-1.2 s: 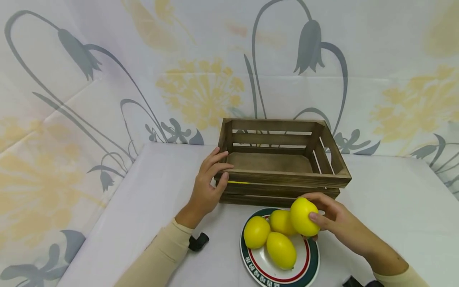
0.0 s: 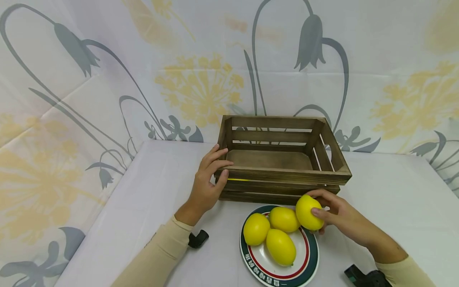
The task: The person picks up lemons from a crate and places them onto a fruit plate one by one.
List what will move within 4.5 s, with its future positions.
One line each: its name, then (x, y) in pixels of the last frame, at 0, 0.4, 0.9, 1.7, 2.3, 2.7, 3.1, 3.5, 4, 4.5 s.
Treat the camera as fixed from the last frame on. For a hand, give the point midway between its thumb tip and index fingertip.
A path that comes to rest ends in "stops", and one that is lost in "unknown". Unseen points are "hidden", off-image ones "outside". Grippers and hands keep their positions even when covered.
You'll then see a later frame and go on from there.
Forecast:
yellow lemon: (310, 213) (308, 216) (306, 221) (303, 225) (303, 236) stops
right hand: (309, 203) (306, 205) (304, 210) (302, 215) (304, 212) (309, 208) (317, 194) (308, 172) (284, 135) (262, 127)

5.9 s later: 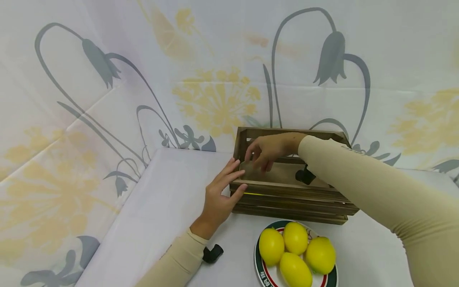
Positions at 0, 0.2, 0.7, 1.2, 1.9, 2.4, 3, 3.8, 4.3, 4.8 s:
yellow lemon: hidden hidden hidden hidden (249, 179) (255, 178) (256, 178) (257, 167) (257, 161) (257, 156)
right hand: (251, 165) (249, 170) (245, 177) (247, 181) (250, 178) (254, 175) (255, 175) (257, 166) (256, 160) (254, 153)

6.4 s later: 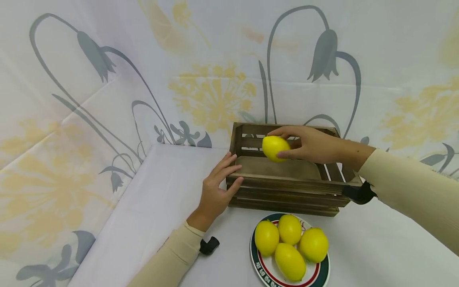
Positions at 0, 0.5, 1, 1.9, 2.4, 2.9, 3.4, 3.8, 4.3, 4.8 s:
yellow lemon: (276, 148) (288, 150) (292, 155) (298, 165) (301, 171) (302, 182) (304, 191) (307, 195) (310, 204) (305, 211)
right hand: (274, 146) (287, 149) (290, 153) (299, 161) (302, 167) (304, 179) (306, 186) (309, 190) (312, 199) (306, 205)

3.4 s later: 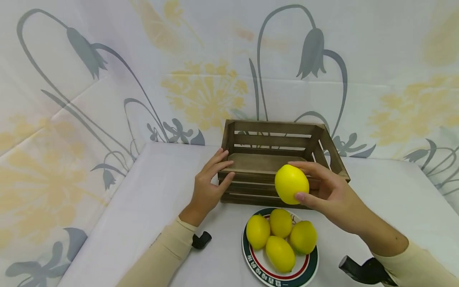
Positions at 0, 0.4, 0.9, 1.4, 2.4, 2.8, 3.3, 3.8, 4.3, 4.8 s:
yellow lemon: (292, 184) (295, 189) (298, 197) (294, 205) (290, 219) (288, 220) (286, 224) (285, 226) (282, 236) (282, 238)
right hand: (294, 179) (297, 184) (300, 193) (295, 199) (291, 213) (287, 216) (286, 220) (285, 221) (283, 230) (281, 234)

